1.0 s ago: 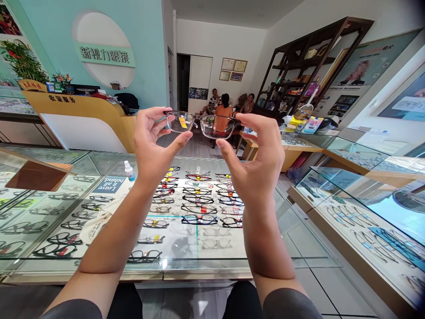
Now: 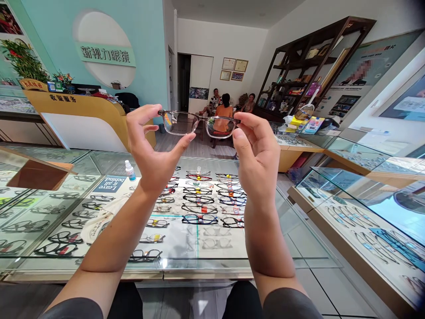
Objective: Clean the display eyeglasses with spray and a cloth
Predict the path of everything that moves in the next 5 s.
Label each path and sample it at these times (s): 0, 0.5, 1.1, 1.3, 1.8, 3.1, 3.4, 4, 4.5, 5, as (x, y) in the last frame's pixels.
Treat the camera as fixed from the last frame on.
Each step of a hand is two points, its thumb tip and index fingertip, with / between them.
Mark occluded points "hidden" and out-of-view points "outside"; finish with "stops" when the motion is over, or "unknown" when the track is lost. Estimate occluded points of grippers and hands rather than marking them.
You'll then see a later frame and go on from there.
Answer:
clear-rimmed eyeglasses with yellow tag: (201, 124) (202, 126) (203, 129) (203, 128) (202, 125) (204, 128) (207, 141) (205, 148) (205, 144) (197, 134)
left hand: (198, 142)/(159, 109) (196, 146)/(154, 109) (199, 150)/(156, 110) (198, 147)/(155, 108) (198, 145)/(159, 104) (198, 141)/(170, 110) (201, 147)/(181, 124) (206, 156)/(189, 124) (202, 148)/(186, 120) (208, 141)/(200, 149)
right hand: (235, 132)/(233, 114) (245, 126)/(233, 121) (238, 125)/(229, 138) (241, 125)/(230, 135) (249, 127)/(239, 122) (243, 127)/(230, 126) (220, 137)/(215, 137) (208, 147)/(207, 152) (208, 145)/(207, 148) (200, 145)/(196, 145)

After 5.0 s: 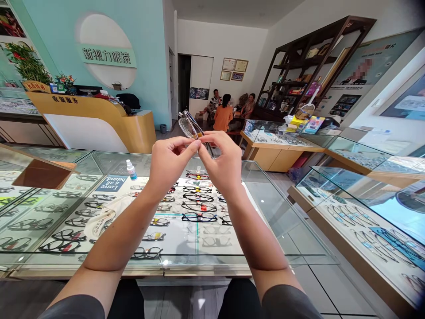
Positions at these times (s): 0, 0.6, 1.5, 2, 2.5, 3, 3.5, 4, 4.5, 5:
clear-rimmed eyeglasses with yellow tag: (196, 133) (187, 140) (159, 204) (161, 195) stops
black-framed eyeglasses with red tag: hidden hidden (166, 185) (166, 185) (166, 185) (168, 179) (194, 174) (192, 175) (191, 172) (193, 175)
left hand: (207, 140)/(199, 148) (186, 145)/(183, 150) (156, 201)/(157, 202) (155, 192)/(156, 191) (157, 190)/(157, 190) (166, 183)/(164, 185) (194, 173)/(190, 174) (192, 176)/(189, 175) (190, 174)/(188, 173) (194, 179)/(191, 178)
right hand: (199, 143)/(195, 144) (204, 156)/(199, 157) (210, 171)/(213, 176) (209, 171)/(212, 177) (208, 172)/(211, 178) (206, 172)/(209, 178) (194, 179)/(194, 181) (192, 179)/(194, 183) (209, 168)/(207, 170) (206, 170)/(214, 165)

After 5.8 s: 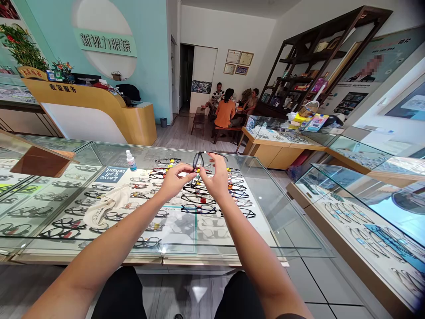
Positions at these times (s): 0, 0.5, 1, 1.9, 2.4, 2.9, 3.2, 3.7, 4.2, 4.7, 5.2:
black-framed eyeglasses with red tag: (198, 167) (188, 160) (189, 162) (198, 160) (205, 158) (210, 160) (210, 158) (206, 160) (200, 162) stops
small spray bottle with blue liquid: (131, 160) (131, 160) (131, 160) (131, 160) (129, 161) (131, 152) (153, 154) (167, 168) (181, 173) (170, 165) (142, 150)
left hand: (196, 174)/(194, 172) (189, 165)/(186, 163) (190, 167)/(188, 165) (175, 154)/(175, 157) (138, 158)/(124, 153) (141, 154)/(138, 150) (146, 135)/(157, 158) (163, 147)/(168, 177) (192, 169)/(183, 179) (177, 154)/(175, 168) (149, 148)/(149, 153)
right hand: (203, 168)/(206, 154) (207, 169)/(205, 160) (193, 173)/(193, 163) (192, 173)/(189, 162) (202, 166)/(198, 160) (209, 162)/(204, 156) (210, 162)/(202, 159) (205, 163)/(197, 163) (198, 166)/(190, 165) (199, 165)/(192, 164) (201, 164)/(193, 163)

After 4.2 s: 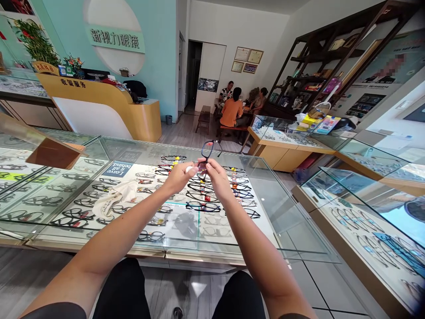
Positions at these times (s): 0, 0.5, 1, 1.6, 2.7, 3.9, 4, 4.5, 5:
black-framed eyeglasses with red tag: (207, 159) (207, 159) (208, 158) (209, 158) (213, 156) (219, 153) (220, 154) (217, 156) (212, 156)
small spray bottle with blue liquid: (189, 170) (178, 161) (150, 146) (146, 153) (149, 157) stops
cream cleaning cloth: (115, 198) (115, 198) (115, 198) (115, 198) (115, 198) (193, 167) (199, 170) (206, 178) (205, 182)
left hand: (199, 167)/(189, 176) (184, 151)/(181, 165) (156, 144)/(156, 149) (152, 158)/(147, 153) (146, 163)/(141, 155) (183, 151)/(191, 146) (191, 155)/(199, 151) (201, 165)/(205, 161) (199, 161)/(199, 165)
right hand: (205, 164)/(197, 162) (207, 163)/(199, 162) (208, 162)/(200, 161) (209, 161)/(201, 161) (212, 159)/(204, 158) (218, 158)/(210, 155) (219, 157)/(211, 154) (217, 157)/(209, 156) (213, 160)/(205, 158)

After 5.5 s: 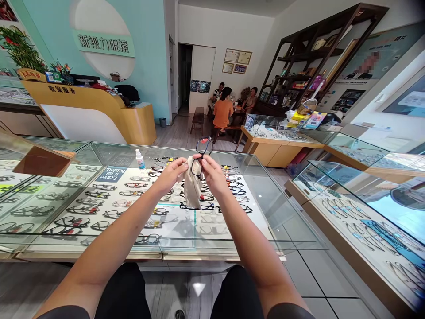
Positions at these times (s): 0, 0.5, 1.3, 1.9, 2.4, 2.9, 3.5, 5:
black-framed eyeglasses with red tag: (201, 156) (198, 158) (198, 158) (192, 159) (195, 162) stops
cream cleaning cloth: (192, 182) (191, 184) (190, 184) (190, 185) (187, 186) (190, 185) (191, 187) (89, 188)
left hand: (192, 165)/(190, 167) (196, 170)/(199, 161) (197, 171)/(199, 161) (196, 169)/(192, 169) (192, 163)/(194, 167) (198, 174)/(198, 171) (200, 175)/(193, 173) (99, 166)/(93, 174)
right hand: (201, 159)/(193, 158) (197, 163)/(189, 161) (196, 163)/(187, 161) (193, 165)/(180, 164) (194, 165)/(195, 181) (198, 162)/(189, 165) (194, 164)/(184, 171) (200, 161)/(190, 167)

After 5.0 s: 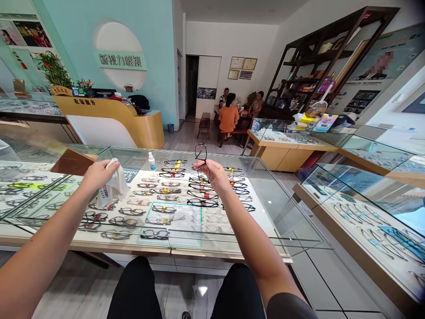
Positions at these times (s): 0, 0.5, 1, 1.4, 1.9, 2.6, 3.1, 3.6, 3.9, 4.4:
black-framed eyeglasses with red tag: (201, 160) (197, 165) (206, 166) (201, 169) (177, 119) (190, 117) stops
left hand: (120, 166)/(115, 173) (178, 165)/(179, 146) (202, 165)/(205, 154) (198, 167)/(198, 158) (173, 129)/(162, 110) (182, 126)/(170, 106) (182, 125)/(169, 111) (184, 125)/(173, 114) stops
right hand: (205, 160)/(197, 167) (201, 164)/(194, 173) (210, 164)/(203, 174) (205, 164)/(198, 177) (193, 138)/(198, 112) (204, 128)/(210, 111) (205, 127)/(210, 113) stops

